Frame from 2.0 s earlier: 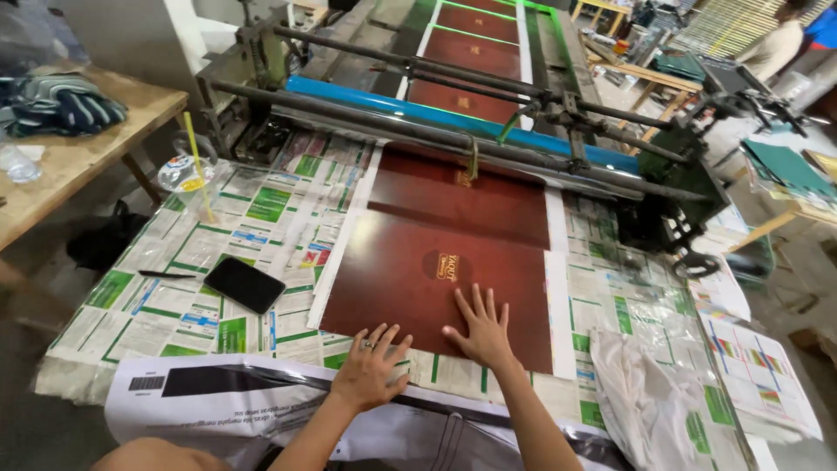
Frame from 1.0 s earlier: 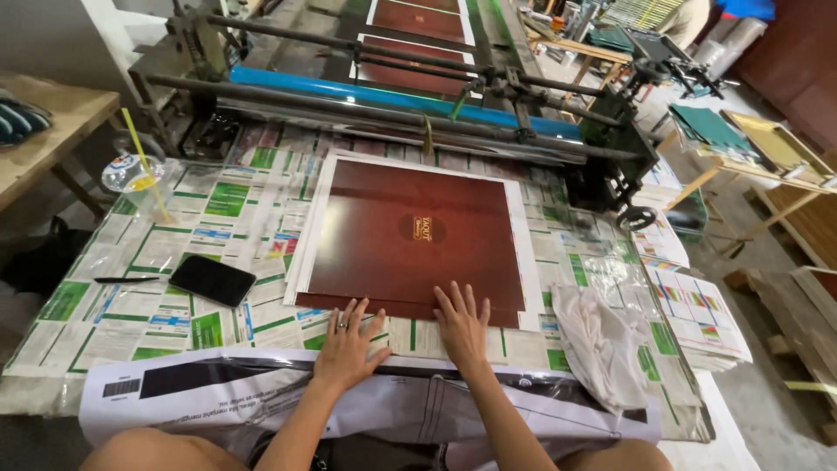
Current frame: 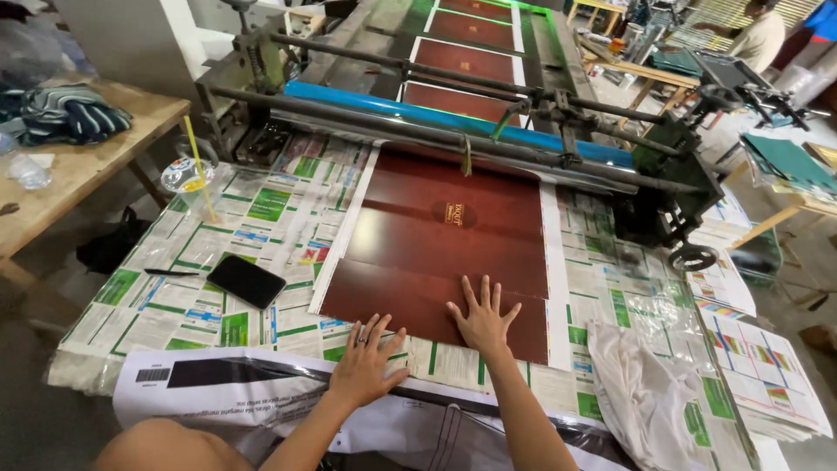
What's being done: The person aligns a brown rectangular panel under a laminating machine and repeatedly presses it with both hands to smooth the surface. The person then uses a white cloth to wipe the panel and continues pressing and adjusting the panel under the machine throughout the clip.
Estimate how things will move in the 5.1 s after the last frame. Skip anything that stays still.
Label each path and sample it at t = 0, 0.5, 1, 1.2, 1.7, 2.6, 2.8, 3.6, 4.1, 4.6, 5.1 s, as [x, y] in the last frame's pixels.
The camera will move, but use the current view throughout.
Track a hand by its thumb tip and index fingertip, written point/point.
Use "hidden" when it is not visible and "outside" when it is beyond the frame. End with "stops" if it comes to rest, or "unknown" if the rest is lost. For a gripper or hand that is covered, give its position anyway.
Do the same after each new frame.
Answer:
brown printed sheet: [454, 213] [450, 193] [460, 175] [460, 175] [460, 175] hidden hidden hidden hidden hidden hidden
brown printed sheet: [432, 307] [432, 307] [443, 269] [438, 269] [432, 256] [445, 213] [444, 208] [445, 193] [445, 193] hidden hidden
brown printed sheet: hidden hidden hidden [427, 317] [427, 317] [427, 317] [427, 317] [447, 269] [454, 251] [453, 235] [459, 210]
right hand: [449, 304]/[466, 276] [448, 283]/[466, 257] [449, 346]/[454, 307] [459, 321]/[458, 310] [446, 349]/[458, 318] [446, 301]/[463, 273] [446, 297]/[464, 269] [442, 350]/[439, 314] [445, 338]/[448, 310] [445, 322]/[460, 294] [445, 288]/[464, 261]

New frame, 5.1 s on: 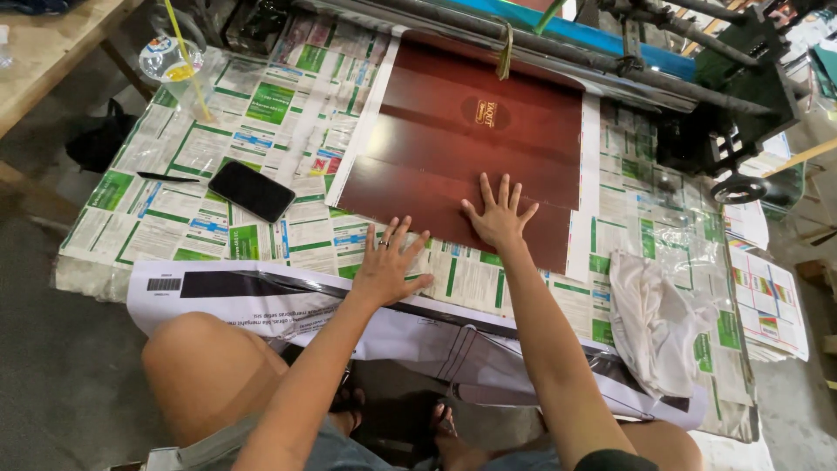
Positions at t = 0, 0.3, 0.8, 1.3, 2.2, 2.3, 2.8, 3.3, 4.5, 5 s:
brown printed sheet: [485, 114] [485, 94] [489, 80] hidden hidden hidden hidden hidden hidden hidden
brown printed sheet: [449, 209] [449, 209] [473, 173] [466, 196] [475, 165] [476, 169] [480, 124] [479, 121] [498, 76] [498, 76]
brown printed sheet: hidden hidden hidden hidden hidden hidden [449, 229] [449, 229] [476, 185] [464, 175]
left hand: [432, 279]/[426, 232] [411, 253]/[398, 215] [350, 204]/[325, 189] [345, 235]/[322, 219] [412, 279]/[413, 251] [411, 280]/[412, 252] [407, 276]/[409, 250] [406, 275]/[408, 250] [410, 278]/[407, 251] [419, 291]/[414, 254]
right hand: [462, 204]/[485, 175] [475, 194]/[500, 164] [568, 247]/[585, 248] [569, 264]/[589, 261] [471, 267]/[479, 241] [461, 275]/[474, 243] [466, 228]/[480, 198] [465, 225]/[480, 196] [474, 259]/[472, 235] [457, 276]/[466, 242]

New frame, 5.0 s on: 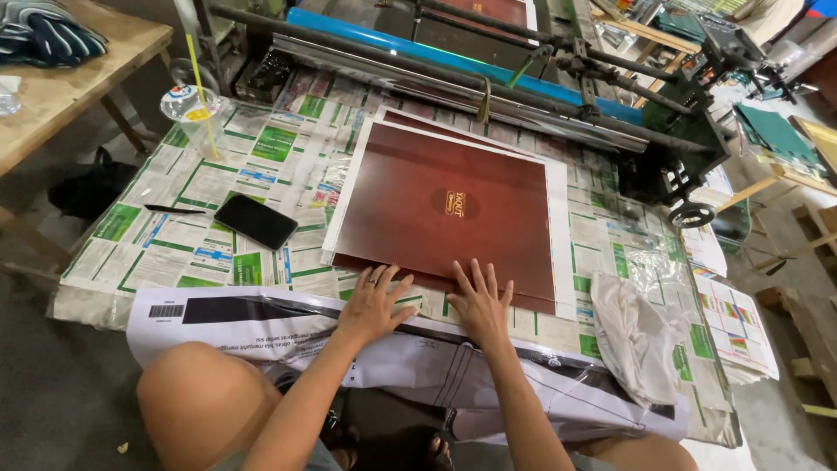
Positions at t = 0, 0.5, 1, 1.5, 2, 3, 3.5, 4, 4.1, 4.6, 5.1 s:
brown printed sheet: [454, 203] [466, 184] [467, 161] [464, 144] [469, 126] hidden hidden hidden hidden hidden hidden
brown printed sheet: [438, 281] [438, 281] [438, 281] [438, 281] [459, 214] [463, 188] [466, 169] [465, 154] [465, 151] [471, 124] [471, 124]
brown printed sheet: hidden hidden hidden hidden hidden [458, 251] [458, 251] [458, 251] [458, 251] [464, 214] [463, 221]
right hand: [449, 296]/[456, 265] [442, 282]/[459, 251] [446, 253]/[461, 223] [446, 232]/[460, 202] [449, 303]/[453, 261] [453, 291]/[469, 264] [454, 260]/[471, 236] [454, 239]/[470, 217] [453, 235]/[470, 212] [441, 289]/[456, 247] [475, 252]/[478, 248]

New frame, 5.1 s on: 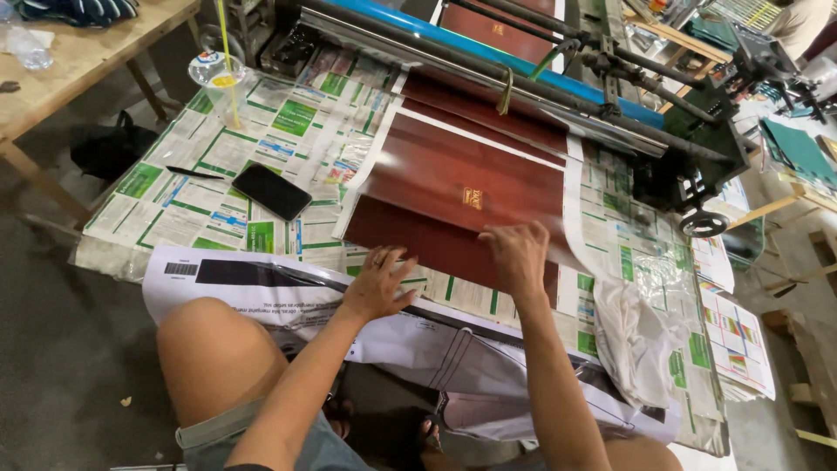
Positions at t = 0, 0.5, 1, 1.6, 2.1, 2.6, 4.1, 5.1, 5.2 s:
brown printed sheet: [472, 198] [471, 177] [479, 155] [483, 141] [486, 112] [486, 112] hidden hidden hidden
brown printed sheet: [438, 246] [438, 246] [438, 246] [438, 246] [480, 195] [472, 188] [486, 131] [503, 120] [503, 120]
brown printed sheet: hidden hidden hidden hidden hidden [449, 226] [449, 226] [476, 207] [478, 193]
right hand: [482, 238]/[485, 236] [463, 272]/[478, 250] [467, 242]/[482, 222] [464, 228]/[481, 207] [437, 274]/[457, 232] [469, 233]/[473, 223] [449, 222]/[474, 194] [497, 257]/[484, 241] [492, 259]/[484, 241]

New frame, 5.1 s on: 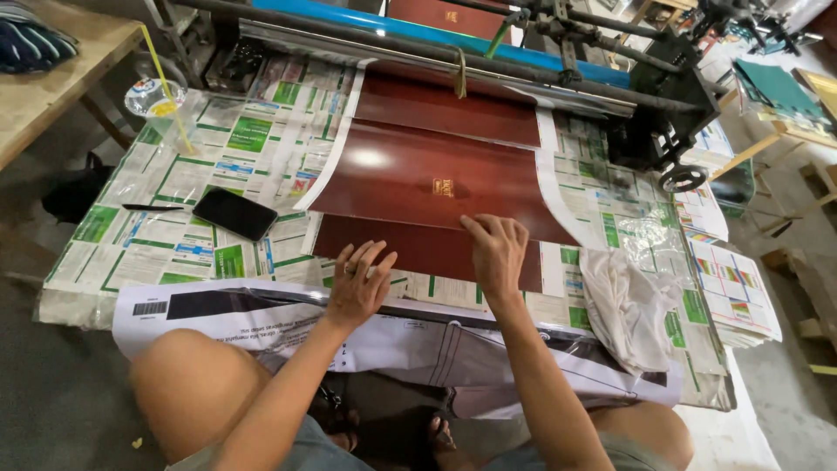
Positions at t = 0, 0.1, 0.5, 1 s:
brown printed sheet: [443, 187] [443, 172] [441, 159] [442, 146]
left hand: [390, 271]/[396, 252] [394, 287]/[389, 256] [289, 202]/[256, 181] [397, 264]/[393, 237]
right hand: [480, 234]/[464, 220] [475, 238]/[465, 221] [448, 248]/[460, 226] [442, 241]/[459, 210]

